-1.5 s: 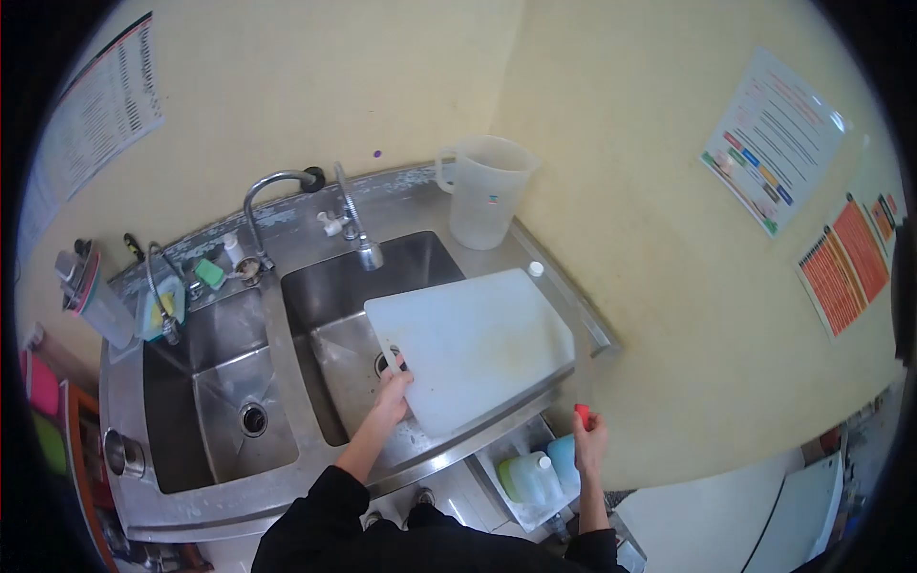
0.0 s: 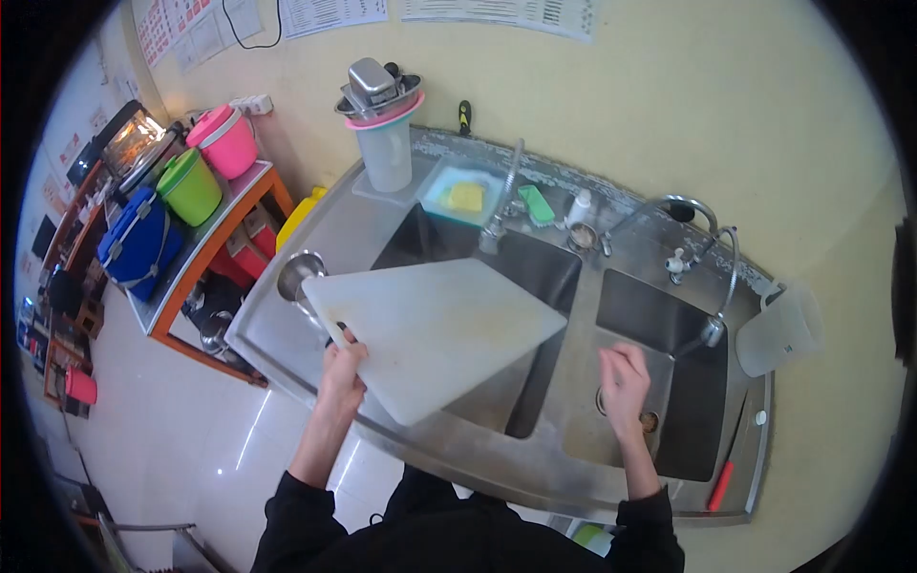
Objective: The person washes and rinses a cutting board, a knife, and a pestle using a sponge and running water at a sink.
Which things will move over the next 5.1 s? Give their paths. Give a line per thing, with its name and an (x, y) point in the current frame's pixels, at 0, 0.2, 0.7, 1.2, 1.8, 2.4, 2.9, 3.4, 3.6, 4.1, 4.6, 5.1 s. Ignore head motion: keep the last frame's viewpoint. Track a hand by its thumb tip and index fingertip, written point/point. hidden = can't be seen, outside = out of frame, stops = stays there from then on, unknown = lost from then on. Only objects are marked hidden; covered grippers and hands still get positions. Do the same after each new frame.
white plastic cutting board: (434, 329) (402, 301) (434, 309) (449, 308) (451, 307) (451, 311) (456, 309) (451, 312) (447, 317) (442, 324) stops
flexible chrome spray faucet: (503, 205) (503, 205) (503, 205) (503, 205) (493, 207) (479, 199) (482, 200) (504, 210) (503, 210) (496, 203) stops
left hand: (366, 353)/(372, 324) (366, 323)/(377, 298) (398, 316)/(410, 304) (417, 299)/(429, 291) (413, 286)/(410, 282) (425, 271)/(417, 278) (429, 282)/(413, 271) (416, 282)/(409, 281) (412, 291)/(405, 288) (401, 302)/(392, 300) stops
right hand: (607, 358)/(608, 355) (549, 234)/(548, 233) (515, 220)/(513, 211) (479, 276)/(476, 278) (464, 247)/(471, 231) (443, 230)/(456, 219) (447, 234)/(459, 223) (478, 246)/(490, 229) (474, 239)/(492, 228) (478, 237)/(473, 220) (469, 233)/(483, 226) (496, 228)/(474, 223)

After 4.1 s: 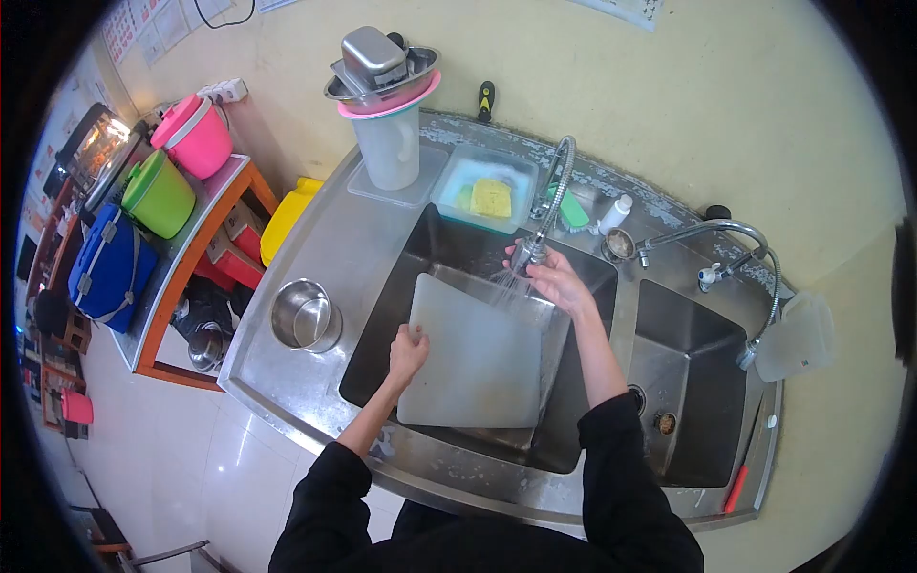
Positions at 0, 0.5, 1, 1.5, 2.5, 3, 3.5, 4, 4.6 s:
right hand: (528, 268)/(519, 243) (515, 261)/(528, 248) (548, 256)/(520, 247) (540, 251)/(517, 250) (554, 262)/(537, 254) (512, 298)/(494, 300) (553, 225)/(560, 223) (517, 212)/(522, 201) (492, 186)/(484, 169)

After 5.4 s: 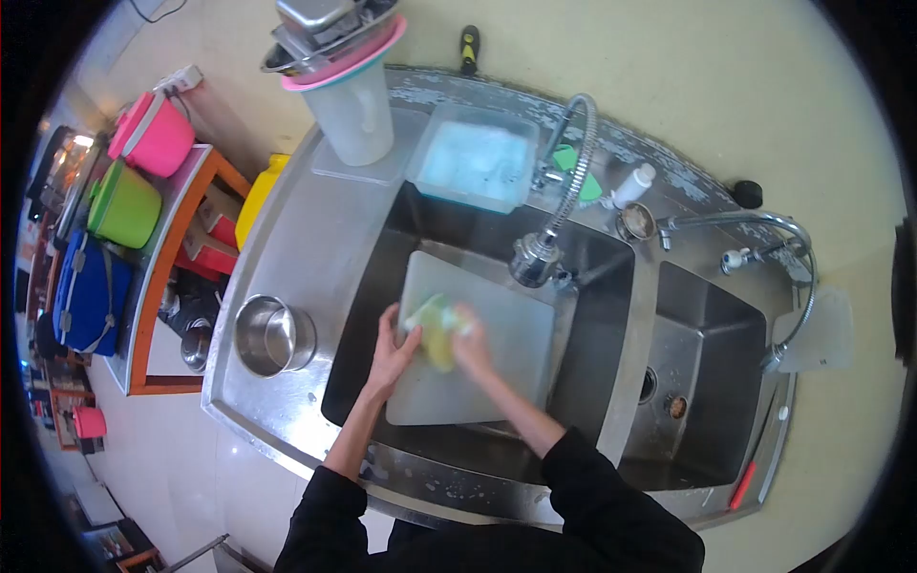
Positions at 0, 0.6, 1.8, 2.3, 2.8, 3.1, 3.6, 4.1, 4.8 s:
white plastic cutting board: (480, 337) (463, 352) (458, 352) (454, 353) (470, 340) (476, 334) (474, 331) (464, 322) (479, 307)
yellow sponge: (441, 338) (535, 309) (526, 165) (472, 322) (419, 301) (409, 289) (446, 343) (498, 289) (420, 375)
green and yellow sponge: (426, 315) (406, 354) (407, 356) (414, 346) hidden hidden hidden hidden hidden
steel wool scourer: (565, 279) (567, 290) (503, 162) (493, 160) stops
left hand: (419, 331)/(410, 316) (409, 355)/(392, 335) (410, 355)/(375, 327) (397, 325)/(393, 322) (395, 317)/(406, 323) (406, 316)/(415, 325) (407, 310)/(421, 307) (412, 292)/(425, 286) (431, 278)/(437, 266)
right hand: (455, 328)/(456, 307) (540, 304)/(558, 291) (524, 165)/(518, 146) (481, 291)/(492, 282) (413, 306)/(435, 283) (411, 294)/(411, 276) (444, 348)/(445, 330) (488, 297)/(509, 281) (428, 373)/(420, 362)

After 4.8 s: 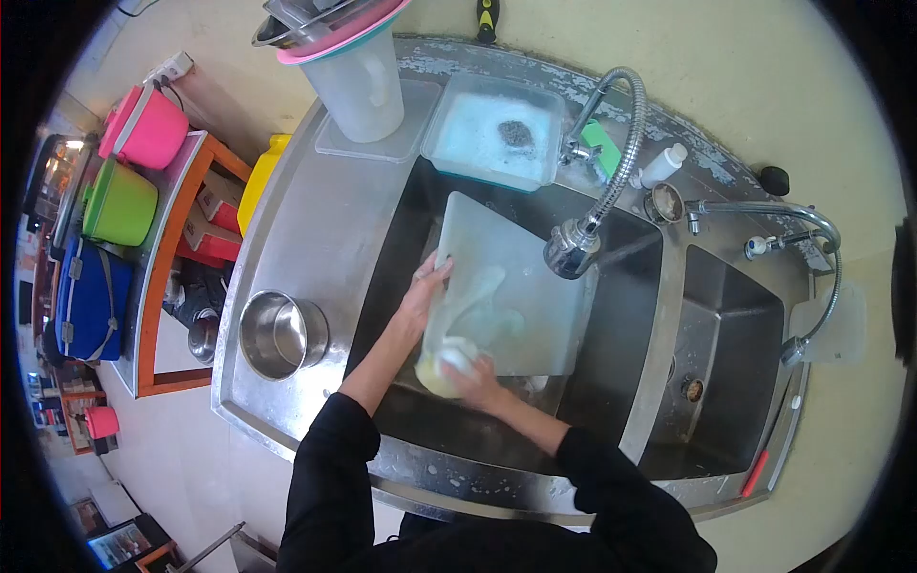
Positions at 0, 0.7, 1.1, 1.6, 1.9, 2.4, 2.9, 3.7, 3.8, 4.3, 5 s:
white plastic cutting board: (504, 294) (479, 318) (471, 336) (466, 338) (458, 338) (457, 326) (459, 325) (487, 360) (478, 365) (525, 421) (482, 430)
yellow sponge: (443, 368) (506, 325) (535, 339) (546, 347) (499, 312) (513, 273) (532, 303) (568, 361) (577, 364) (559, 378) (503, 408)
left hand: (452, 264)/(457, 250) (430, 314)/(433, 303) (425, 341)/(425, 327) (418, 347)/(418, 330) (415, 351)/(417, 339) (407, 342)/(408, 340) (411, 337)/(414, 341) (483, 360)/(481, 337) (480, 357)/(478, 338) (511, 413)/(529, 402) (477, 412)/(448, 374)
right hand: (451, 366)/(443, 355) (497, 336)/(511, 320) (537, 346)/(540, 334) (542, 347)/(546, 339) (499, 320)/(501, 302) (505, 273)/(513, 264) (506, 262)/(513, 255) (567, 349)/(573, 340) (578, 347)/(583, 338) (557, 365)/(542, 344) (504, 427)/(500, 392)

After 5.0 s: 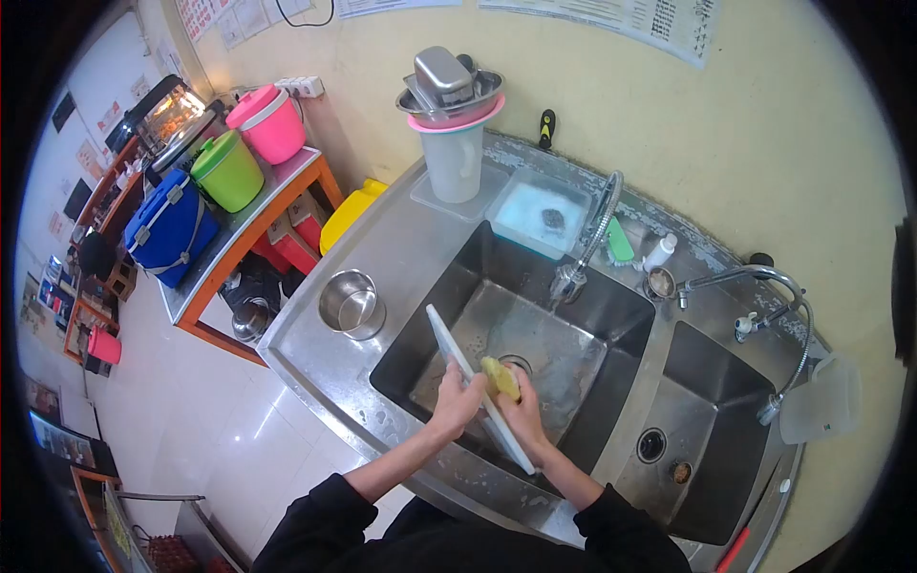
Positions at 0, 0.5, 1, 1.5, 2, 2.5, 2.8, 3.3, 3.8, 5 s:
white plastic cutting board: (481, 394) (491, 369) (481, 352) (472, 352) (491, 356) (486, 348) (490, 348) (490, 334) (503, 341) (486, 327)
yellow sponge: (500, 378) (532, 198) (548, 201) (489, 266) (463, 316) (517, 355) (482, 346) (474, 374) (470, 401) hidden
left hand: (482, 375)/(468, 352) (457, 364)/(449, 350) (454, 365)/(451, 364) (451, 359)/(448, 350) (452, 356)/(447, 355) (448, 363)/(443, 362) (448, 352)/(445, 347) (458, 330)/(455, 322) (471, 339)/(469, 325) (463, 345)/(455, 327)
right hand: (498, 392)/(501, 367) (511, 196)/(529, 193) (523, 211)/(531, 188) (469, 272)/(486, 249) (466, 314)/(462, 297) (514, 355)/(515, 353) (485, 348)/(485, 331) (474, 376)/(477, 356) (470, 402)/(469, 381) (536, 328)/(543, 327)

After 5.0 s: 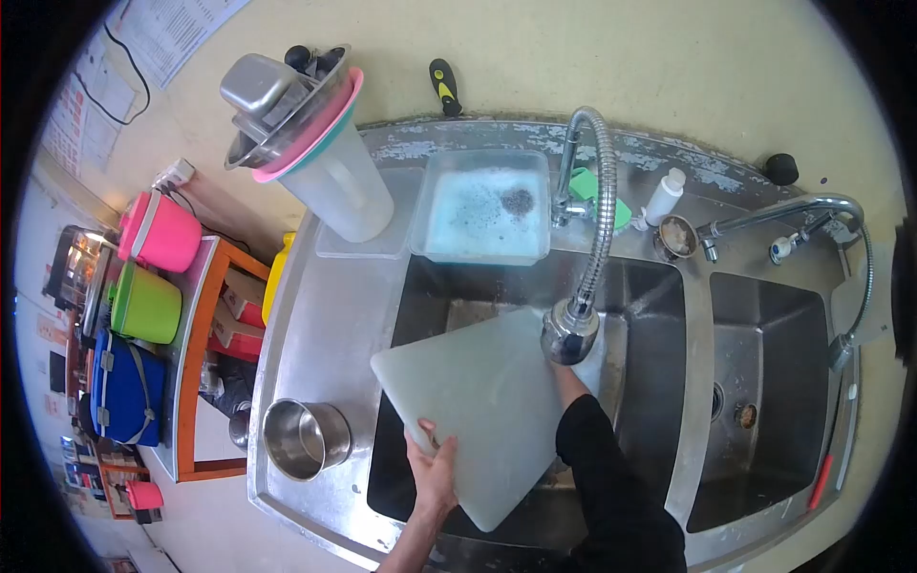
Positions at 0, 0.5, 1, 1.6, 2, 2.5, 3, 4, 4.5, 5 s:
white plastic cutting board: (473, 408) (510, 426) (520, 429) (515, 432) (540, 422) (532, 436) (539, 447) (558, 449) (555, 480) (559, 482)
yellow sponge: hidden (561, 249) (488, 224) stops
left hand: (453, 443)/(432, 427) (473, 443)/(453, 429) (465, 438)/(450, 424) (473, 422)/(462, 407) (515, 375)/(500, 357) (503, 407)/(499, 385) (516, 410)/(506, 385) (532, 422)/(522, 367) (538, 452)/(525, 401) (542, 451)/(530, 403)
right hand: (535, 332)/(542, 327) (573, 238)/(555, 228) (598, 204)/(597, 190) (552, 348)/(542, 343) (547, 345)/(545, 341) (531, 391)/(538, 363) (553, 354)/(543, 343) (516, 380)/(517, 335) (550, 296)/(550, 299) (550, 347)/(549, 322)

